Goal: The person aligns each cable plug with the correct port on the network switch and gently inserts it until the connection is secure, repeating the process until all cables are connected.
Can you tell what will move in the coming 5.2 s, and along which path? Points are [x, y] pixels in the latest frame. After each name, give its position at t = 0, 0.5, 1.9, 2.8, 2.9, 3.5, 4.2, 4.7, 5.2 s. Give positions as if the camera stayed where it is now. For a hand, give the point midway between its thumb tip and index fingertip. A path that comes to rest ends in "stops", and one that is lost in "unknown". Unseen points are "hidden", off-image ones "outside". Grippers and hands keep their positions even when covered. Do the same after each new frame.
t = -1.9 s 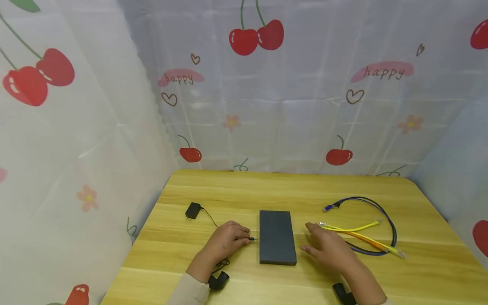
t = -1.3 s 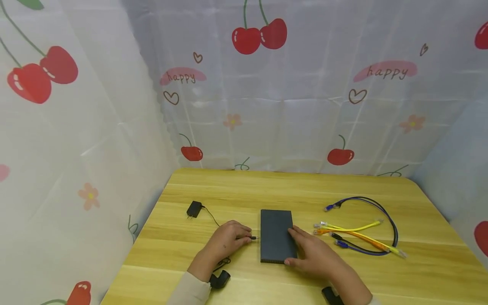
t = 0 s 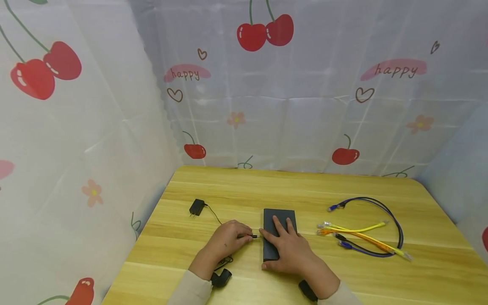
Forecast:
left hand: [256, 238] [256, 238] [263, 239] [264, 243] [264, 243] [266, 241] stops
right hand: [261, 247] [263, 248] [271, 238] stops

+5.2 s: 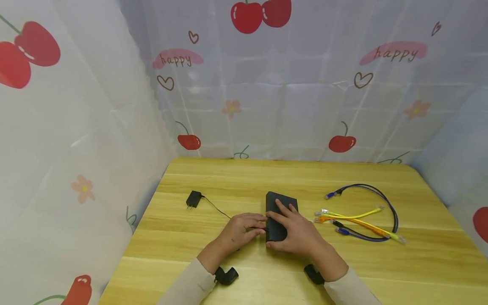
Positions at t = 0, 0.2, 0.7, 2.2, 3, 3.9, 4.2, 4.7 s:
left hand: [268, 229] [267, 230] [267, 234] [269, 232] [272, 228] [295, 228] [299, 229] [302, 229]
right hand: [268, 228] [268, 228] [267, 232] [328, 225] [348, 231] stops

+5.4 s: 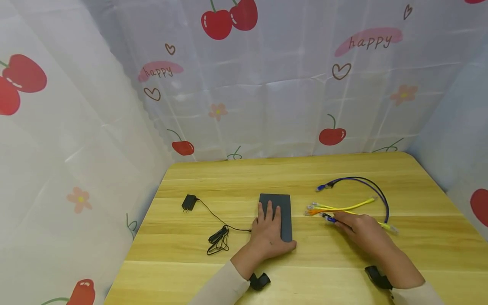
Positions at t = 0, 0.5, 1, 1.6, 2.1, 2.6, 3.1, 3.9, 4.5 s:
blue ethernet cable: [383, 197] [377, 197] [373, 196] [370, 197] [369, 196] [361, 192] [350, 182] stops
right hand: [336, 219] [333, 215] [327, 212] [316, 215] [311, 209] [301, 204] stops

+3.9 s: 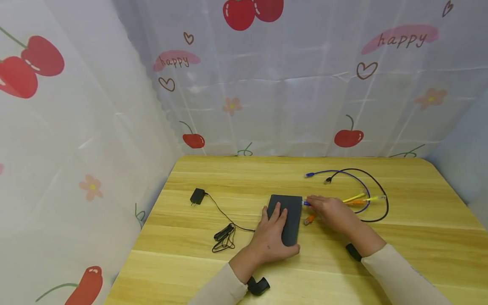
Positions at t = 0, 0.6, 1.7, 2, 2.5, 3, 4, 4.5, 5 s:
orange ethernet cable: [351, 202] [351, 202] [351, 202] [351, 202] [351, 202] [351, 202] [351, 202] [337, 209] [336, 208]
right hand: [309, 205] [310, 205] [308, 205] [308, 204] [309, 209] [306, 208] [318, 223] [314, 220] [310, 225]

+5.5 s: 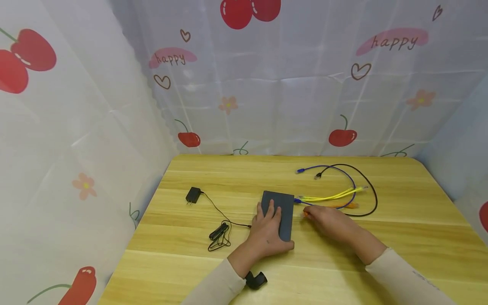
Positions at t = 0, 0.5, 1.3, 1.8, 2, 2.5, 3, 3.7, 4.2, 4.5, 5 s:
orange ethernet cable: [334, 207] [341, 212] [348, 216] [341, 210] [336, 205] [339, 208] [337, 203] [340, 211] [353, 221] [352, 218] [351, 218]
right hand: [307, 215] [306, 216] [305, 213] [305, 210] [305, 209] [306, 208] [306, 206] [309, 206] [306, 206] [303, 205] [301, 206]

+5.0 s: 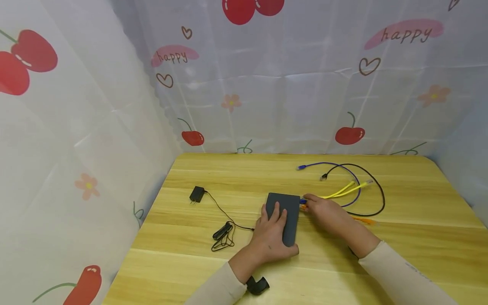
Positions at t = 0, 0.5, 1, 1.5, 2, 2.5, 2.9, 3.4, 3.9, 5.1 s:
orange ethernet cable: [358, 219] [357, 222] [356, 219] [352, 216] [353, 207] [329, 200] stops
black ethernet cable: [382, 190] [382, 190] [382, 190] [382, 190] [382, 190] [382, 190] [382, 191] [382, 190] [371, 189] [356, 187]
right hand: [306, 206] [304, 205] [308, 210] [309, 210] [309, 207] [329, 215] [339, 210] [336, 209] [326, 211] [304, 215]

